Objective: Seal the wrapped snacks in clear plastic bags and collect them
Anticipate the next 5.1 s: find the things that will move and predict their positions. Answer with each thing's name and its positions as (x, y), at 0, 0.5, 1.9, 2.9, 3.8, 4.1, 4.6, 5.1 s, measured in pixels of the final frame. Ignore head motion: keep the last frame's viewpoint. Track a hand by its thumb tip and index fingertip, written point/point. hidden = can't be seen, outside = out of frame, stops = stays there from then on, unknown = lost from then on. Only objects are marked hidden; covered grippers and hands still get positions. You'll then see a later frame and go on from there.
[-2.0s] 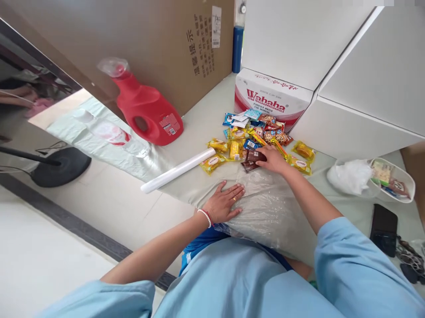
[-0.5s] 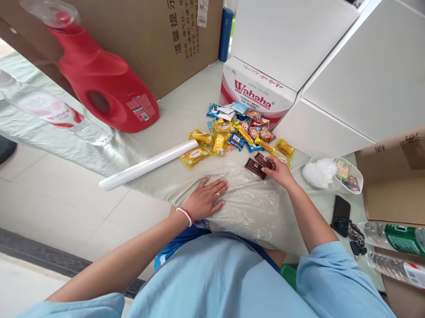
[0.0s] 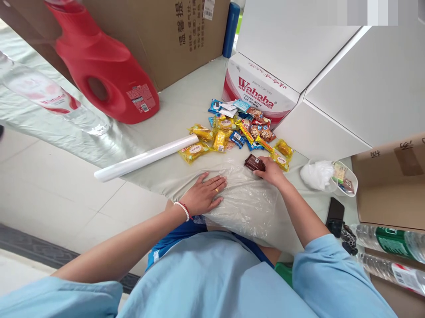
brown snack packets: (255, 163) (277, 161) (246, 194) (246, 194) (243, 190) (241, 191) (253, 194) (253, 193)
clear plastic bag: (244, 196) (245, 195) (244, 200) (250, 187) (240, 191) (242, 192) (256, 195) (257, 195)
left hand: (223, 198)/(230, 184) (223, 198)/(228, 180) (199, 219)/(218, 206) (223, 177)/(229, 172) (210, 170)/(217, 168) (226, 184)/(224, 178) (251, 199)/(253, 197) (248, 203)/(253, 197)
right hand: (255, 172)/(258, 158) (271, 171)/(276, 158) (260, 240)/(259, 221) (264, 177)/(264, 167) (248, 200)/(237, 193) (245, 206)/(238, 196) (255, 204)/(246, 201) (263, 194)/(261, 194)

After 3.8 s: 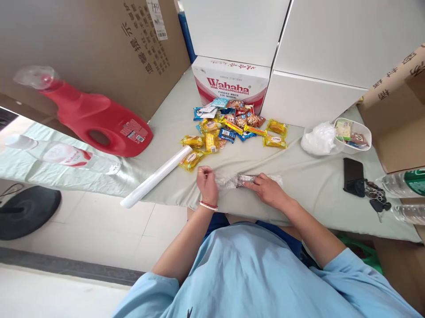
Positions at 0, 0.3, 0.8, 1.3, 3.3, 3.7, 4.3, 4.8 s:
brown snack packets: (246, 180) (244, 181) (255, 181) (255, 180) (351, 139) (354, 138) (358, 138) (358, 138)
clear plastic bag: (240, 181) (243, 182) (255, 180) (258, 180) (352, 139) (354, 138) (358, 138) (358, 138)
left hand: (209, 171)/(215, 167) (229, 180)/(226, 175) (254, 186)/(256, 184) (253, 190)/(257, 183) (221, 190)/(224, 186) (220, 191)/(224, 187) (220, 192)/(224, 188) (219, 192)/(223, 191)
right hand: (252, 188)/(242, 185) (251, 194)/(242, 186) (259, 189)/(250, 189) (265, 177)/(264, 178) (356, 136)/(358, 137) (359, 138)/(363, 131) (330, 138)/(329, 136) (345, 141)/(339, 143)

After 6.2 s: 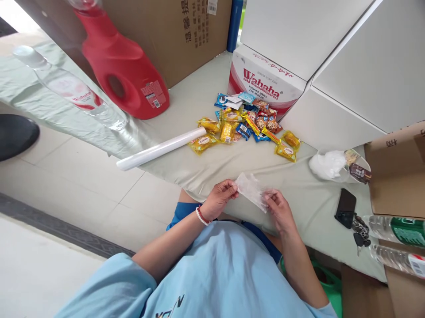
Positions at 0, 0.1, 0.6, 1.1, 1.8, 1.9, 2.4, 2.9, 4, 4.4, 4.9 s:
clear plastic bag: (251, 190) (255, 192) (255, 200) (265, 200) (255, 187) (253, 191) (250, 196) (253, 182) (267, 193) (257, 187) (253, 184)
left hand: (239, 187)/(236, 189) (243, 191)/(239, 194) (241, 192)/(239, 180) (256, 187)/(258, 184) (225, 168)/(224, 176) (226, 170)/(223, 179) (229, 174)/(230, 177) (221, 177)/(224, 167) (258, 178)/(251, 166) (230, 168)/(235, 163) (259, 205)/(261, 200)
right hand: (267, 196)/(267, 191) (262, 200)/(271, 184) (266, 195)/(267, 198) (273, 199)/(270, 200) (289, 192)/(289, 198) (286, 192)/(287, 196) (267, 187)/(264, 188) (268, 152)/(262, 150) (268, 213)/(264, 203) (262, 207)/(257, 196) (278, 203)/(276, 204)

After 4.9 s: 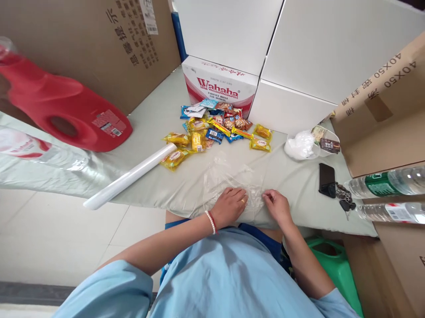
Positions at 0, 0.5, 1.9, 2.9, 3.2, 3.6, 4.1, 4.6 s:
clear plastic bag: (236, 184) (238, 185) (224, 187) (233, 185) (236, 188) (234, 187) (237, 185) (236, 192)
blue snack packets: (214, 135) (214, 135) (212, 134) (241, 141) (243, 148) (240, 145) (250, 137) (230, 178)
left hand: (245, 202)/(247, 197) (238, 211)/(244, 199) (219, 188)/(219, 173) stops
right hand: (264, 195)/(263, 196) (259, 169)/(258, 171) (213, 142)/(213, 131) (237, 141)/(240, 137) (244, 138)/(250, 135) (236, 151)/(244, 142) (246, 146)/(249, 134) (237, 186)/(234, 173)

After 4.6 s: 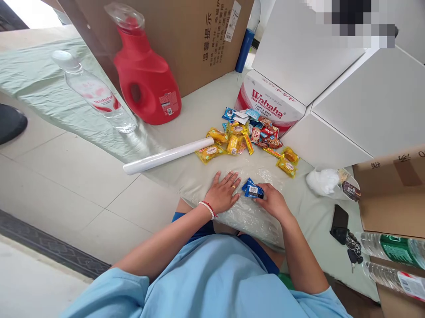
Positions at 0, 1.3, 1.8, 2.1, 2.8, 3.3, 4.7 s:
clear plastic bag: (256, 205) (252, 197) (257, 191) (257, 187) (262, 190) (252, 191) (258, 191)
left hand: (241, 194)/(242, 180) (230, 212)/(238, 193) (229, 192)/(228, 193) (234, 171)/(230, 174) (255, 188)/(259, 188) (243, 192)/(248, 196) (255, 183)/(259, 185)
right hand: (256, 198)/(256, 185) (267, 228)/(267, 214) (282, 217)/(281, 222) (282, 193)/(280, 197) (258, 173)/(258, 170) (254, 194)/(247, 191) (263, 199)/(254, 195)

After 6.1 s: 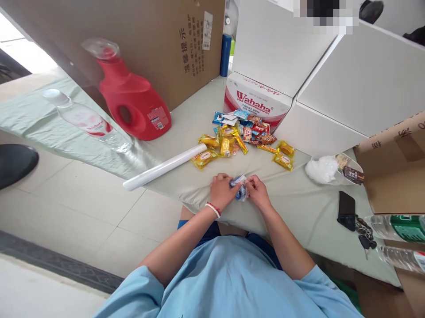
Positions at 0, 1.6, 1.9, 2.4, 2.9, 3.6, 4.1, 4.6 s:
clear plastic bag: (240, 187) (354, 169) (360, 168) stops
blue snack packets: (240, 187) (354, 169) (360, 168) stops
folded clear plastic bag: hidden hidden hidden (327, 165) (266, 199) (253, 200) (251, 201) (259, 205)
folded clear plastic bag: hidden hidden hidden hidden (272, 201) (273, 202) (330, 168) (333, 170)
left hand: (238, 182)/(233, 180) (226, 196)/(230, 191) (225, 196)/(230, 191) (225, 197)/(229, 192) (256, 206)/(251, 191) (251, 200)/(247, 203) (246, 202)/(245, 201) (258, 205)/(252, 206)
right hand: (245, 181)/(247, 184) (359, 162)/(364, 163) (374, 162)/(370, 162) (329, 174)/(330, 174) (274, 204)/(276, 206) (279, 203)/(278, 203) (334, 174)/(331, 173) (271, 208)/(270, 210)

